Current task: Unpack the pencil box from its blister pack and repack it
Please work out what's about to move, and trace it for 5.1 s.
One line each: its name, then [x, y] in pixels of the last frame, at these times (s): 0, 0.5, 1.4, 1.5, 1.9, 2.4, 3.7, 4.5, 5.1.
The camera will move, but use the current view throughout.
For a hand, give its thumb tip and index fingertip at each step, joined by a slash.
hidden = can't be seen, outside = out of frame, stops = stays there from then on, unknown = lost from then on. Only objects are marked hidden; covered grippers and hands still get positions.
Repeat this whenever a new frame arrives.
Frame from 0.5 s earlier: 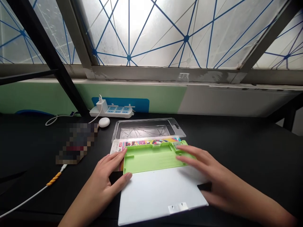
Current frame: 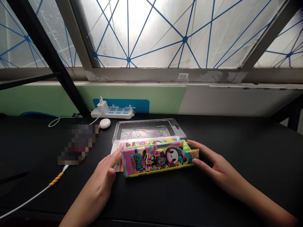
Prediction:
colorful cartoon pencil box: [160, 158] [157, 155] [149, 131] [149, 130] [143, 127] [141, 126] [141, 140] [143, 142] [152, 146]
clear plastic blister tray: [148, 130] [148, 130] [148, 130] [148, 130] [144, 129] [142, 127] [143, 142] [145, 144] [153, 146]
printed cardboard backing card: [147, 143] [147, 143] [147, 143] [147, 143] [150, 153] [161, 168] [201, 148] [212, 149] [207, 156]
left hand: [115, 167]/[123, 149] [127, 168]/[119, 143] [134, 137]/[131, 127] [142, 139]/[139, 127] [143, 133]/[139, 122] [139, 131]/[137, 121] [146, 141]/[146, 132] [148, 143]/[147, 136] [159, 144]/[160, 142]
right hand: [192, 160]/[187, 142] [193, 164]/[190, 146] [170, 140]/[167, 130] [169, 147]/[165, 138] [162, 182]/[151, 147] [164, 150]/[167, 147] [186, 133]/[190, 138] [186, 134]/[191, 137] [178, 135]/[182, 140]

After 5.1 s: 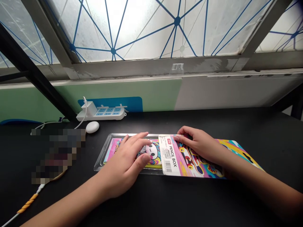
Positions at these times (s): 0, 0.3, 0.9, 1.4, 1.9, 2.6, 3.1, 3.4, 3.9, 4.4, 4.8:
colorful cartoon pencil box: [142, 153] [145, 153] [147, 154] [133, 157] hidden hidden hidden hidden [162, 129] [151, 144] [152, 149]
clear plastic blister tray: [142, 155] [145, 156] [147, 156] [128, 160] hidden hidden hidden hidden [162, 127] [151, 144] [152, 151]
printed cardboard backing card: [208, 158] [210, 155] [213, 156] [193, 155] [162, 156] [166, 156] [167, 156] [167, 155] [164, 143] [152, 150] [154, 167]
left hand: [149, 153]/[153, 146] [111, 131]/[136, 138] [92, 118]/[119, 126] [85, 118]/[115, 124] [99, 118]/[115, 123] [108, 122]/[117, 124] [122, 138]/[123, 125] [125, 134]/[126, 127] [116, 122]/[122, 125] [128, 135]/[127, 137] [133, 165]/[142, 138]
right hand: [174, 135]/[179, 140] [177, 137]/[182, 140] [193, 148]/[184, 137] [170, 148]/[166, 130] [127, 150]/[128, 134] [199, 112]/[184, 118] [176, 133]/[179, 140] [176, 136]/[181, 141] [186, 140]/[200, 133] [187, 151]/[191, 152] [176, 164]/[182, 163]

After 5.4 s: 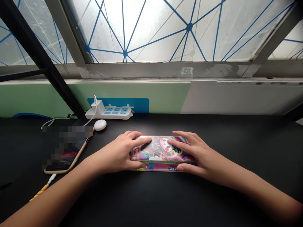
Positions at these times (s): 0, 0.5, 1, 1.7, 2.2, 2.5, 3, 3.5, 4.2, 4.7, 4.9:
colorful cartoon pencil box: [161, 149] [162, 150] [169, 146] [166, 145] hidden hidden hidden hidden hidden [139, 140] [147, 139]
clear plastic blister tray: [161, 151] [162, 151] [169, 148] [166, 146] hidden hidden hidden hidden hidden [135, 143] [144, 142]
printed cardboard backing card: [162, 167] [162, 167] [169, 145] [166, 138] [161, 143] [160, 146] [164, 145] [179, 144] [179, 144] [184, 142] [199, 144]
left hand: [141, 163]/[152, 140] [142, 162]/[153, 140] [144, 155]/[157, 136] [145, 147]/[143, 140] [144, 155]/[148, 144] [151, 162]/[152, 144] [140, 141]/[137, 124] [135, 132]/[138, 128] [136, 133]/[137, 125] [131, 128]/[131, 125] [126, 128]/[127, 124]
right hand: [179, 166]/[169, 141] [180, 165]/[173, 143] [187, 149]/[185, 129] [188, 149]/[186, 141] [179, 157]/[173, 147] [174, 163]/[165, 144] [174, 168]/[163, 144] [176, 166]/[168, 140] [144, 168]/[138, 142] [147, 160]/[142, 139] [168, 152]/[159, 140]

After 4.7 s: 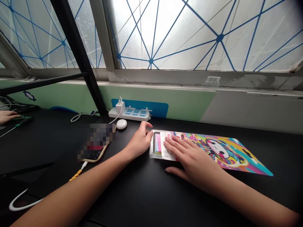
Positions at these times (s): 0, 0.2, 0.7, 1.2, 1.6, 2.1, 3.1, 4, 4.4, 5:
colorful cartoon pencil box: [160, 144] [168, 144] [164, 142] [163, 140] [154, 136] [158, 137] [168, 141] stops
clear plastic blister tray: [156, 146] [165, 146] [164, 144] [163, 142] [156, 138] [161, 139] [171, 143] stops
printed cardboard backing card: [211, 153] [230, 157] [236, 162] [235, 160] [262, 170] [248, 200] [178, 177] [180, 172] stops
left hand: [152, 131]/[152, 128] [148, 130]/[149, 127] [148, 129]/[150, 123] [168, 151]/[169, 135] [157, 138]/[157, 130] [161, 140]/[159, 131] [161, 151]/[166, 136] [167, 148]/[168, 136] stops
right hand: [168, 165]/[165, 143] [191, 160]/[182, 147] [194, 161]/[184, 148] [194, 161]/[183, 145] [209, 162]/[196, 152] [194, 203]/[177, 187] [136, 188]/[133, 166] [142, 177]/[139, 169] [141, 175]/[139, 168] [184, 142]/[184, 135]

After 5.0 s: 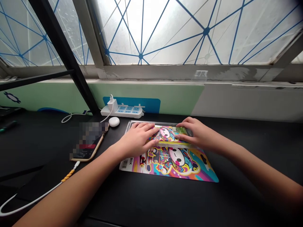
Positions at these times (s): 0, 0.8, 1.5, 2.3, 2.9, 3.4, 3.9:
colorful cartoon pencil box: [161, 134] [162, 134] [168, 133] [183, 175] [191, 184] [174, 171] [180, 176]
left hand: [158, 140]/[160, 130] [151, 134]/[149, 121] [152, 136]/[153, 129] [151, 187]/[148, 154] [152, 192]/[135, 147] [145, 181]/[140, 158] [146, 178]/[135, 148]
right hand: [175, 135]/[175, 128] [178, 143]/[179, 128] [196, 142]/[194, 132] [209, 195]/[211, 165] [229, 159]/[212, 160] [216, 198]/[210, 158] [215, 171]/[215, 183]

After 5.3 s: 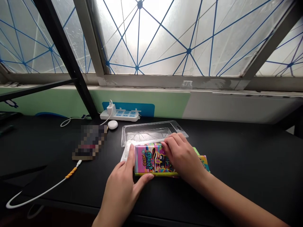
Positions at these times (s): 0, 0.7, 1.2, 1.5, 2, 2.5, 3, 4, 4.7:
colorful cartoon pencil box: [168, 160] [169, 165] [169, 161] [165, 145] [151, 131] [155, 132] [155, 133] [146, 136] [148, 144]
clear plastic blister tray: [152, 132] [152, 132] [152, 132] [152, 132] [152, 132] [152, 132] [157, 133] [147, 135] [151, 143]
printed cardboard backing card: [142, 143] [142, 143] [142, 143] [142, 143] [142, 143] [142, 143] [164, 157] [191, 147] [204, 147]
left hand: [146, 170]/[133, 145] [139, 170]/[136, 153] [135, 171]/[129, 147] [134, 162]/[125, 137] [132, 144]/[125, 127] [137, 144]/[135, 132] [162, 137]/[158, 126] [154, 133]/[151, 135] [161, 143]/[157, 131]
right hand: [163, 143]/[164, 148] [211, 196]/[199, 152] [201, 171]/[196, 151] [200, 153]/[194, 137] [174, 137]/[172, 127] [175, 139]/[172, 130] [165, 167]/[162, 148] [189, 134]/[192, 139] [187, 136]/[195, 142]

